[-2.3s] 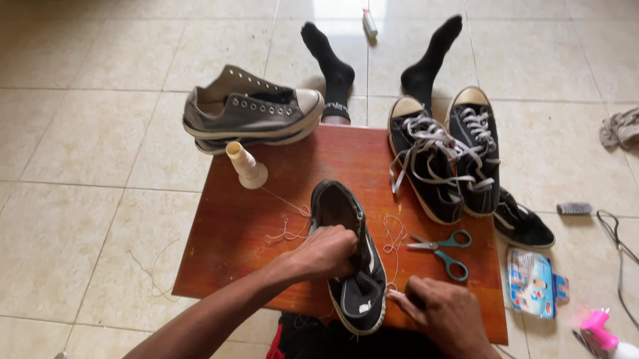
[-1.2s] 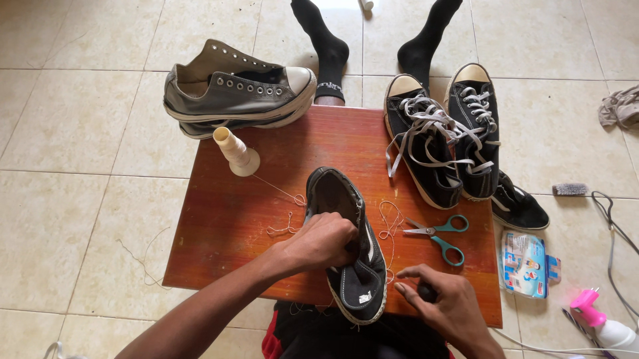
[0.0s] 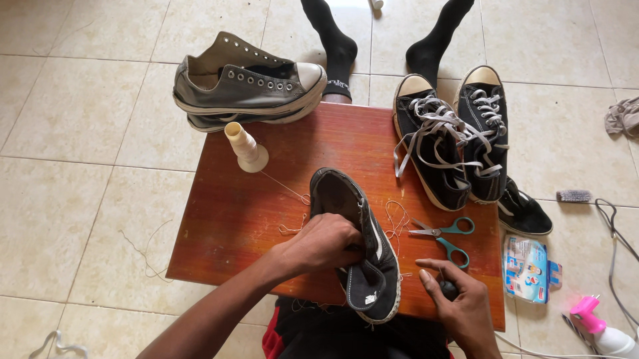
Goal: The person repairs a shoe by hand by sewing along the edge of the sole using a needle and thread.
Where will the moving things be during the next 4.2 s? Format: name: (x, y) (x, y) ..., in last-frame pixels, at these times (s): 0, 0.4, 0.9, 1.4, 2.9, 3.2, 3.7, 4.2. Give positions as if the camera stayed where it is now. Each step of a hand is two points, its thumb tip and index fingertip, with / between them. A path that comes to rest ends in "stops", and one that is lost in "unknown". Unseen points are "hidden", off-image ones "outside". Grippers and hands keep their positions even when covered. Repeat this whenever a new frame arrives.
black-handled sewing awl: (445, 287) (419, 287) (418, 289) (420, 294) (428, 305) (430, 288) (413, 282) (412, 280)
left hand: (356, 256)/(358, 254) (344, 227)/(342, 239) (322, 175)/(291, 177) (387, 258)/(359, 246) (367, 295)/(369, 281) (381, 288)/(375, 267) (383, 289)/(373, 271) (379, 270)/(355, 249)
right hand: (420, 275)/(415, 267) (394, 299)/(412, 237) (390, 300)/(408, 242) (391, 298)/(411, 274) (408, 304)/(409, 298) (417, 292)/(418, 290) (397, 286)/(399, 286) (394, 281)/(399, 284)

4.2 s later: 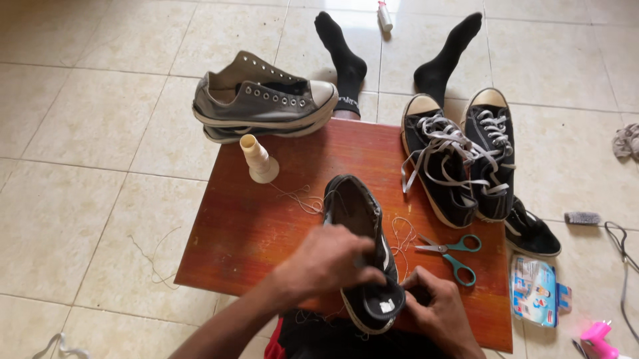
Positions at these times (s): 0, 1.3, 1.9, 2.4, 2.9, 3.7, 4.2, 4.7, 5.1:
black-handled sewing awl: (418, 293) (408, 300) (409, 302) (407, 301) (408, 301) (405, 293) (424, 298) (438, 309) (432, 302)
left hand: (386, 281)/(362, 259) (323, 289)/(325, 287) (352, 254)/(353, 250) (362, 263)/(361, 258) (363, 263)/(360, 256) (354, 261)/(359, 259) (356, 261)/(357, 258) (362, 254)/(363, 253) (359, 242)/(357, 242)
right hand: (400, 293)/(404, 297) (396, 301)/(403, 299) (395, 302)/(400, 297) (391, 297)/(397, 300) (391, 296)/(398, 300) (395, 300)/(399, 291) (400, 299)/(423, 295) (404, 317)/(429, 303) (408, 292)/(408, 293)

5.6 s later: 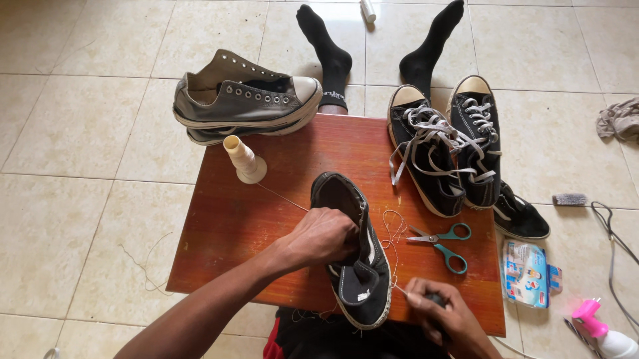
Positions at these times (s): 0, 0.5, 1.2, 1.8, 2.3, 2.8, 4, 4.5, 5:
black-handled sewing awl: (432, 298) (433, 291) (466, 308) (477, 311) (442, 280) (423, 287) (443, 174) (422, 254) (422, 266)
white sewing thread: (393, 244) (393, 246) (391, 246) (390, 246) (393, 247) (391, 235) (388, 228) (387, 236) (389, 233)
left hand: (352, 246)/(340, 245) (354, 247)/(341, 246) (358, 248)/(340, 247) (353, 255)/(340, 254) (335, 253)/(323, 249) (328, 252)/(316, 248) (335, 247)/(327, 248) (317, 246)/(310, 241) (319, 243)/(309, 240)
right hand: (408, 299)/(419, 312) (408, 287)/(410, 299) (447, 308)/(438, 300) (459, 304)/(446, 272) (423, 264)/(428, 242) (394, 288)/(389, 263) (415, 166)/(425, 139) (393, 252)/(392, 256) (389, 274)/(399, 281)

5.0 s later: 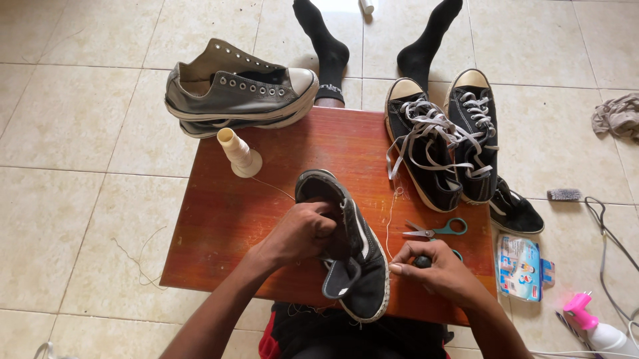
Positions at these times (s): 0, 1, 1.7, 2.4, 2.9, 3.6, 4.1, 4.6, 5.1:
black sneaker with white stripe, unlaced: (350, 246) (349, 238) (351, 240) (352, 238) (352, 239) (352, 242) (345, 238) (338, 233) (335, 235)
black-handled sewing awl: (422, 260) (448, 276) (450, 277) (446, 276) (445, 271) (427, 277) (407, 286) (449, 278) (415, 276)
white sewing thread: (389, 227) (404, 231) (407, 233) (407, 234) (405, 230) (401, 220) (394, 225) (410, 233) (404, 233)
left hand: (319, 237)/(309, 233) (278, 190)/(281, 156) (347, 237)/(338, 235) (335, 231)/(327, 221) (337, 231)/(329, 230) (267, 219)/(271, 221) (374, 241)/(346, 232) (360, 243)/(335, 244) (377, 263)/(342, 251)
right hand: (389, 268)/(398, 275) (422, 265)/(417, 274) (424, 265)/(416, 274) (420, 265)/(412, 273) (419, 258)/(415, 271) (395, 269)/(398, 252) (375, 284)/(379, 261) (423, 265)/(430, 245) (414, 277)/(399, 253)

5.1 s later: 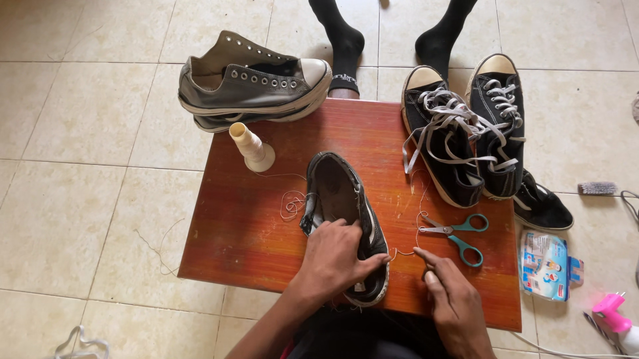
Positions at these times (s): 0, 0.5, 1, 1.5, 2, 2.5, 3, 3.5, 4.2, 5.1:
black-handled sewing awl: (430, 273) (423, 303) (414, 296) (414, 296) (413, 296) (415, 295) (420, 277) (409, 271) (406, 270) (412, 266)
white sewing thread: (418, 229) (405, 226) stops
left hand: (390, 258)/(354, 245) (366, 269)/(351, 250) (365, 270)/(349, 253) (364, 270)/(350, 252) (364, 269)/(349, 253) (367, 270)/(350, 252) (380, 284)/(360, 244) (377, 286)/(367, 243) (381, 284)/(365, 246) (344, 221)/(341, 221)
right hand: (429, 274)/(414, 249) (402, 300)/(398, 289) (393, 291)/(389, 278) (393, 290)/(388, 279) (393, 290)/(388, 278) (394, 288)/(390, 280) (403, 277)/(402, 278) (389, 270)/(391, 270) (388, 271)/(392, 270) (391, 263)/(394, 265)

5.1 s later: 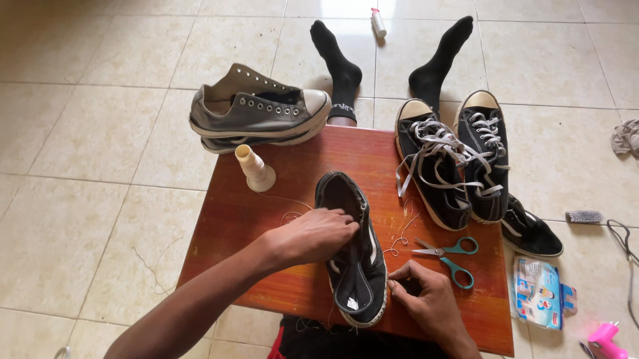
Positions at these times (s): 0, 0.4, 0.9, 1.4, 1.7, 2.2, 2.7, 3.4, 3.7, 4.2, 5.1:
black-handled sewing awl: (409, 285) (404, 295) (401, 295) (399, 294) (398, 295) (398, 298) (402, 296) (406, 296) (415, 298) (427, 310) (416, 301)
left hand: (343, 240)/(340, 240) (345, 280)/(344, 276) (358, 259)/(359, 255) (351, 256)/(345, 252) (353, 260)/(348, 254) (358, 268)/(353, 260) (347, 263)/(340, 256) (343, 259)/(345, 266) (352, 266)/(340, 259) (358, 265)/(354, 258) (356, 263)/(344, 263)
right hand: (388, 283)/(392, 285) (389, 294)/(393, 290) (388, 292)/(394, 291) (382, 288)/(388, 289) (382, 289)/(387, 290) (383, 290)/(387, 293) (386, 292)/(389, 288) (389, 296)/(408, 299) (391, 295)/(418, 300) (398, 322)/(429, 315) (394, 297)/(394, 295)

